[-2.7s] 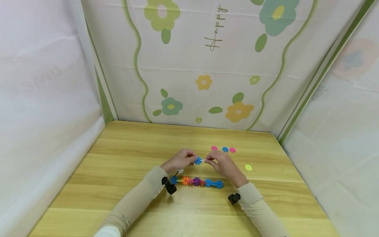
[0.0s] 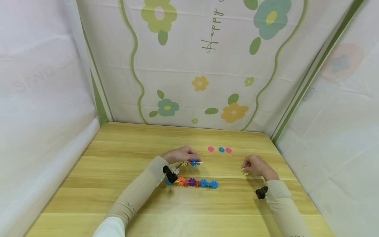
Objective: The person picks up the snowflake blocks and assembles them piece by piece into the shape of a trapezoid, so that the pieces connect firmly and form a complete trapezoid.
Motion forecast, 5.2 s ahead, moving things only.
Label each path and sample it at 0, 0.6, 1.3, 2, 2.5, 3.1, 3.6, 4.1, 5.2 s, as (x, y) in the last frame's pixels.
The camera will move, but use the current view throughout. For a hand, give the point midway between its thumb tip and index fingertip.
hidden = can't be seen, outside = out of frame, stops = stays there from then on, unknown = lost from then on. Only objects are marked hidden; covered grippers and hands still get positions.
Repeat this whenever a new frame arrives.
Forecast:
yellow snowflake block: (245, 171) (221, 166) (205, 161) (204, 161) (201, 161) stops
pink snowflake block: (211, 149) (211, 149) (211, 149) (211, 149) (211, 149) (210, 149) (210, 149) (212, 152) (217, 163)
right hand: (244, 172) (223, 167) (208, 162) (204, 161) (208, 154) (211, 148) (210, 150) (211, 154) (218, 166)

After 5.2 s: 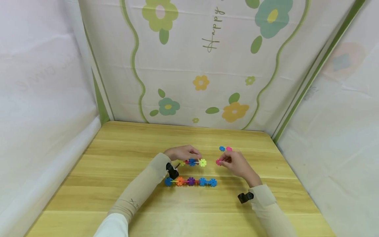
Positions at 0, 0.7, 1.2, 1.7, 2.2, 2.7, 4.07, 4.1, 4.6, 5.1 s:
pink snowflake block: (219, 162) (211, 167) (208, 167) (207, 167) (206, 167) (204, 166) stops
right hand: (219, 165) (213, 170) (209, 172) (208, 171) (206, 171) (204, 168) (222, 151) (222, 150) (221, 148) (223, 154)

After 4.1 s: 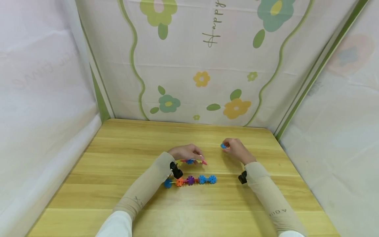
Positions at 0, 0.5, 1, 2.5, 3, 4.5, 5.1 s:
blue snowflake block: (223, 146) (223, 145) (224, 152) (208, 163) stops
pink snowflake block: (231, 147) (231, 147) (231, 147) (231, 147) (231, 147) (230, 148) (225, 154)
right hand: (223, 148) (222, 145) (225, 152) (211, 165) (210, 166) (231, 148) (227, 156)

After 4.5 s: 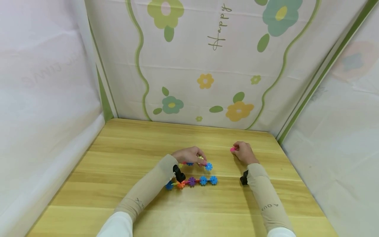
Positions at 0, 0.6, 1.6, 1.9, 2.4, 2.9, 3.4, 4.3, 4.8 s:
pink snowflake block: (233, 150) (228, 156) (214, 170) (213, 171) (211, 170) stops
right hand: (233, 150) (230, 158) (214, 174) (213, 174) (210, 172) (210, 172) stops

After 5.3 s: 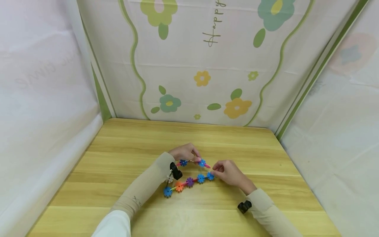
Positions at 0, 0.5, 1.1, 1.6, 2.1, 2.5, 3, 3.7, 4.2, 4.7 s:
multicolored snowflake block chain: (190, 182) (189, 181) (189, 179) (188, 179) (189, 180) (189, 179) (190, 179) (191, 179) (193, 173) (196, 164)
white snowflake block: hidden hidden hidden hidden hidden hidden (187, 160) (189, 160) (194, 154) (201, 149)
yellow snowflake block: hidden (192, 159) (190, 158) (189, 159) (190, 159) (191, 158) (192, 158) (193, 158) (199, 153) (205, 149)
pink snowflake block: hidden hidden hidden hidden hidden hidden (197, 160) (198, 161) (204, 157) (209, 152)
blue snowflake block: (202, 163) (201, 162) (200, 160) (198, 161) (199, 162) (200, 162) (201, 162) (203, 162) (207, 159) (212, 155)
pink snowflake block: (207, 166) (207, 165) (205, 164) (204, 163) (205, 163) (204, 162) (207, 165) (208, 166) (212, 163) (216, 160)
left hand: (201, 162) (200, 161) (199, 160) (202, 162) (205, 163) (206, 162) (202, 153) (168, 178) (173, 167) (178, 154)
right hand: (212, 173) (212, 175) (211, 168) (210, 168) (210, 167) (209, 166) (212, 168) (212, 170) (217, 168) (220, 165)

